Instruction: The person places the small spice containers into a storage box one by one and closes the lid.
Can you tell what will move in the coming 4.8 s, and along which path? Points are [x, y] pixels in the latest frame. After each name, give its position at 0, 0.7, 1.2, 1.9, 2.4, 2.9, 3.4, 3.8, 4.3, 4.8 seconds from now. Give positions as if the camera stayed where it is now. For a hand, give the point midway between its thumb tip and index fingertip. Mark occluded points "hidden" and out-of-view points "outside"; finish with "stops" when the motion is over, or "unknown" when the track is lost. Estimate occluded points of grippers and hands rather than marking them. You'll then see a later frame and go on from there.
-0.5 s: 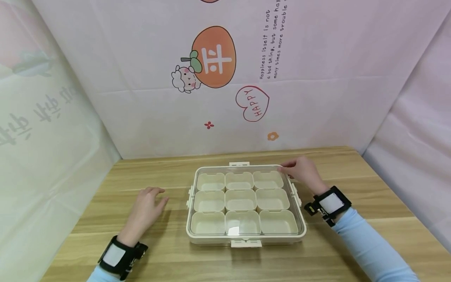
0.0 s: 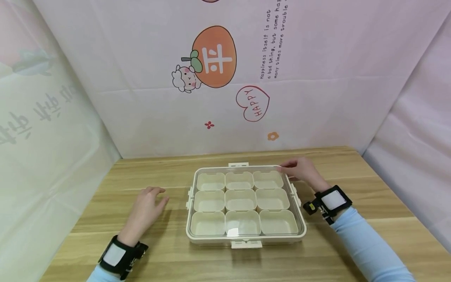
right hand: [283, 168] [283, 168] [287, 171] [290, 189] [290, 189] [290, 189] [294, 188] [299, 189] [297, 193] [291, 195]

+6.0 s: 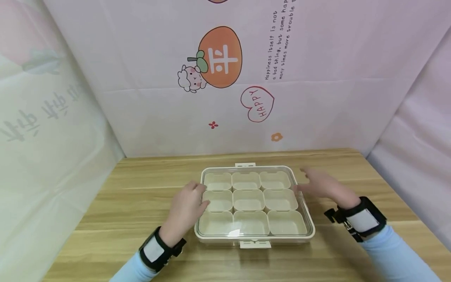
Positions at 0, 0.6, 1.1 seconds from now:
left hand: [213, 196] [252, 231] [261, 240]
right hand: [300, 179] [264, 171] [256, 171]

